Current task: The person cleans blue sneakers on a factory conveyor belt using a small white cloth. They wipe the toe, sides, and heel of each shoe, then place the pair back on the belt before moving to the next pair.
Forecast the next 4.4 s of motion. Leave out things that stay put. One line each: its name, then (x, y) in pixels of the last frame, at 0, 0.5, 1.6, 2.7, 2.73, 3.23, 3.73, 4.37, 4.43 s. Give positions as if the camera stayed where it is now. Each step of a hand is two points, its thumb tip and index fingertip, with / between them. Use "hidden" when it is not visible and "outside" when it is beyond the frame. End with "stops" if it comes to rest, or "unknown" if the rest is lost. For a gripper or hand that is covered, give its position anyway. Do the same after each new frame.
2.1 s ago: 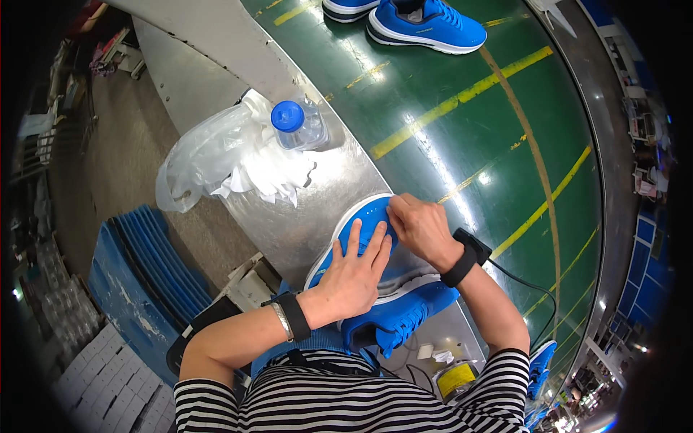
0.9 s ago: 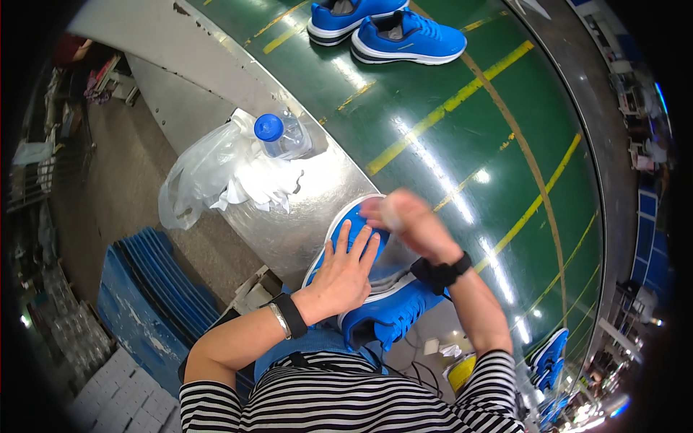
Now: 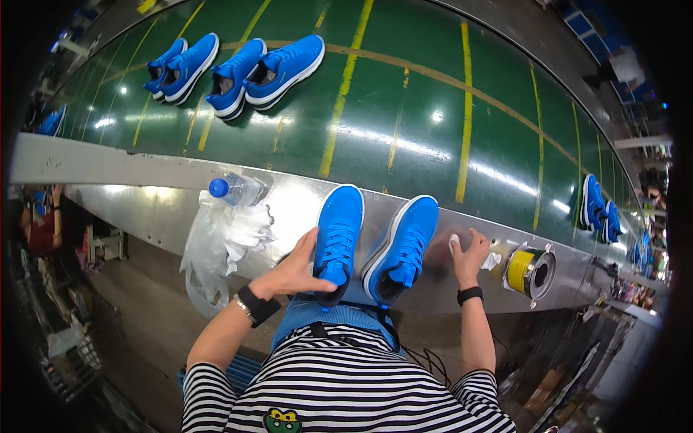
blue sneaker with white sole: (338, 242) (358, 231) (353, 214) (344, 217) (343, 218) (342, 210) (342, 198) (335, 201) (335, 206)
blue sneaker with white sole: (403, 249) (410, 243) (412, 236) (409, 241) (410, 242) (407, 239) (407, 224) (398, 227) (397, 232)
left hand: (332, 287)/(316, 228) (338, 263)/(333, 224) (328, 246)/(326, 205) (317, 240)/(329, 225) (316, 240)/(327, 227) (318, 212)/(330, 211) (330, 184)/(335, 190) (318, 242)/(303, 193) (315, 252)/(302, 197)
right hand: (451, 245)/(465, 231) (393, 267)/(423, 245) (393, 261)/(426, 235) (419, 256)/(409, 241) (419, 256)/(408, 241) (423, 237)/(407, 225) (426, 216)/(410, 210) (403, 245)/(401, 226) (398, 252)/(404, 226)

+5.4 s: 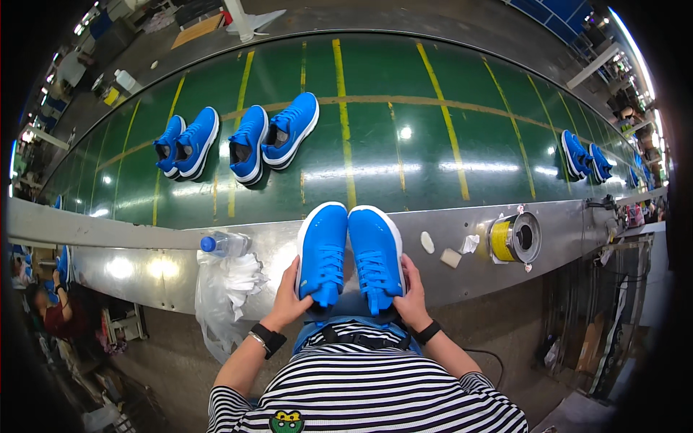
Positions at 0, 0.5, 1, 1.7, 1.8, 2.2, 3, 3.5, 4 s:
blue sneaker with white sole: (323, 253) (306, 257) stops
blue sneaker with white sole: (376, 258) (372, 261) (353, 269) (347, 271) (346, 272) (346, 274) (355, 269) stops
small white cloth: (470, 244) (470, 244) (477, 239) (531, 238) (525, 239) (521, 240) (403, 208) (390, 210) (388, 204)
left hand: (312, 296)/(294, 258) (367, 234)/(348, 205) (374, 242)/(357, 218) (364, 247)/(352, 222) (362, 248)/(350, 223) (360, 250)/(349, 225) (370, 273)/(350, 228) stops
right hand: (386, 290)/(403, 256) (378, 298)/(396, 265) (460, 255)/(464, 249) (519, 247)/(520, 246) (517, 247)/(518, 245) (513, 249)/(514, 249) (384, 231)/(384, 230) (375, 237)/(376, 236) (373, 229)/(373, 230)

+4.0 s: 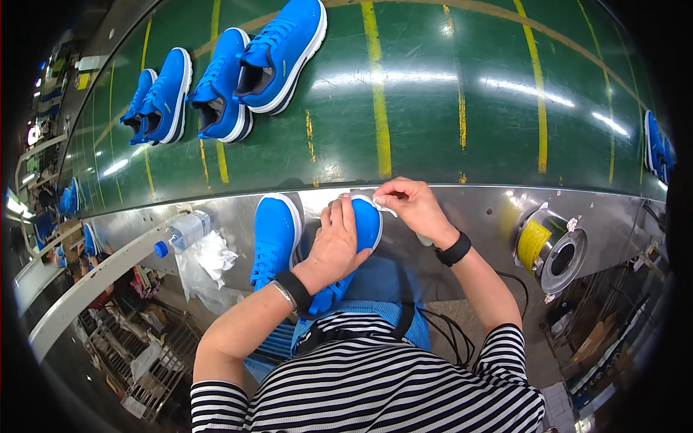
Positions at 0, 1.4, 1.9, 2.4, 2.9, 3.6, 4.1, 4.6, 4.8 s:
blue sneaker with white sole: (346, 249) (336, 247) (333, 246) (330, 247) (333, 248) stops
small white cloth: (383, 206) (363, 201) (366, 203) (362, 201) (370, 205) stops
left hand: (366, 251)/(343, 197) (354, 251)/(331, 196) (352, 250)/(328, 196) (348, 249)/(326, 197) (351, 250)/(328, 197) (352, 251)/(330, 196) stops
right hand: (377, 200)/(377, 199) (357, 197)/(359, 193) (365, 206)/(364, 200) (359, 204)/(361, 198) (364, 208)/(367, 201) stops

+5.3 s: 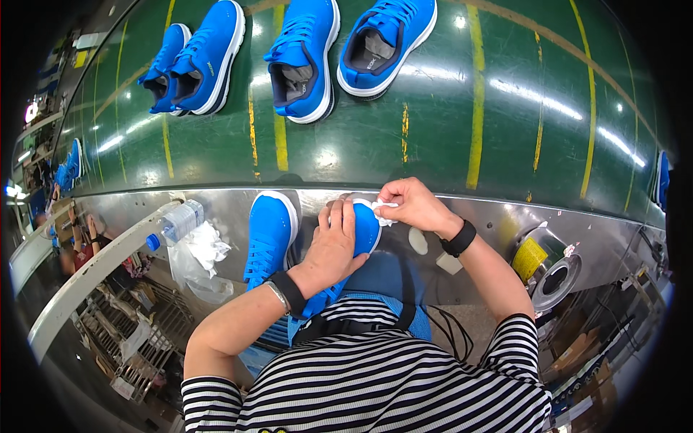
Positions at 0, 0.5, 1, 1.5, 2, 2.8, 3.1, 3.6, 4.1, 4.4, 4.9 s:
blue sneaker with white sole: (270, 241) (270, 241) (270, 241) (270, 241) (267, 250) (291, 230) (377, 292) (572, 107) (598, 135) stops
blue sneaker with white sole: (344, 252) (345, 255) (346, 258) (332, 276) (314, 276) (317, 285) (452, 376) (624, 133) (633, 155) stops
blue sneaker with white sole: (303, 60) (303, 60) (303, 60) (303, 60) (303, 60) (303, 60) (303, 60) (344, 30) (246, 158) (252, 236) (276, 222)
blue sneaker with white sole: (387, 41) (387, 41) (387, 41) (387, 41) (387, 41) (387, 41) (387, 41) (432, 32) (323, 172) (308, 231) (337, 229)
small white cloth: (383, 210) (385, 210) (395, 214) (470, 239) (456, 240) stops
right hand: (377, 211)/(379, 208) (378, 212)/(382, 209) (391, 212)/(395, 209) (469, 245)/(471, 232) (322, 294)/(356, 254) (305, 305)/(299, 283) (404, 356)/(443, 282) (559, 172)/(570, 145) (453, 288)/(472, 243) (311, 277)/(347, 239) (342, 264)/(346, 238)

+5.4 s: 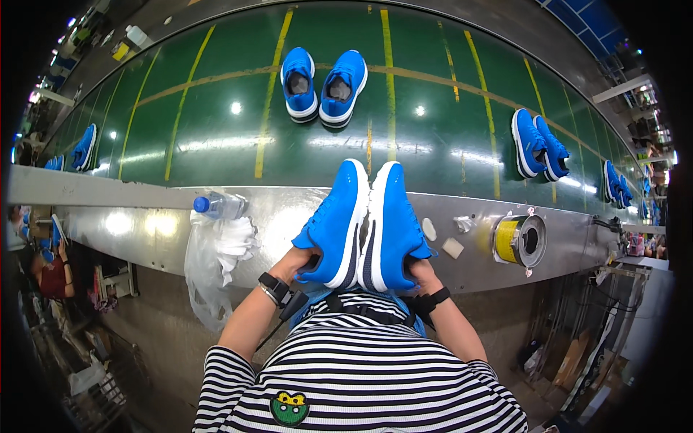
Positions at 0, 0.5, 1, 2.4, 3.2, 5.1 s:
blue sneaker with white sole: (337, 225) (338, 228) (334, 230) (315, 225) (321, 230) (320, 237)
blue sneaker with white sole: (392, 227) (392, 231) (402, 240) (388, 227) (373, 225) (373, 225)
small white cloth: (463, 223) (463, 223) (463, 223) (463, 223) (455, 220) (325, 207)
left hand: (322, 250)/(329, 239) (321, 250)/(328, 244) (319, 250)/(318, 221) (292, 256)/(293, 222) (306, 245)/(293, 229) (326, 257)/(306, 227)
right hand: (397, 254)/(394, 240) (396, 258)/(394, 243) (410, 261)/(408, 243) (402, 270)/(409, 235) (456, 226)/(458, 218) (329, 206)/(328, 205)

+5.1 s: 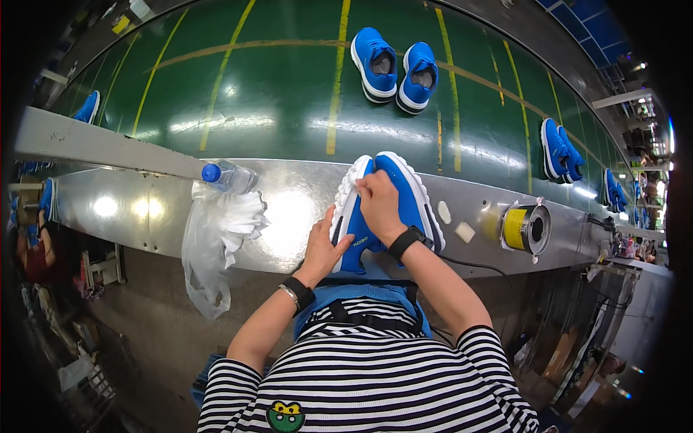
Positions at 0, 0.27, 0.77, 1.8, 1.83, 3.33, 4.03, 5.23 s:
blue sneaker with white sole: (349, 216) (352, 207) (347, 214) (348, 216) (346, 216) (344, 174) (348, 195) (344, 199)
blue sneaker with white sole: (414, 201) (414, 201) (414, 201) (396, 208) (397, 207) (400, 173) (399, 190) (406, 193)
small white cloth: (358, 184) (350, 227) (349, 217) (475, 207) stops
left hand: (351, 239)/(329, 206) (356, 250)/(326, 205) (325, 225)/(325, 211) (329, 220)/(321, 205) (328, 218)/(320, 202) (325, 174)/(346, 173) (341, 227)/(342, 208) (332, 217)/(338, 209)
right hand: (361, 184)/(360, 183) (350, 235)/(349, 234) (350, 222)/(349, 222) (405, 224)/(408, 198) (405, 222)/(408, 196) (426, 160)/(397, 157) (406, 216)/(407, 192) (421, 213)/(405, 206)

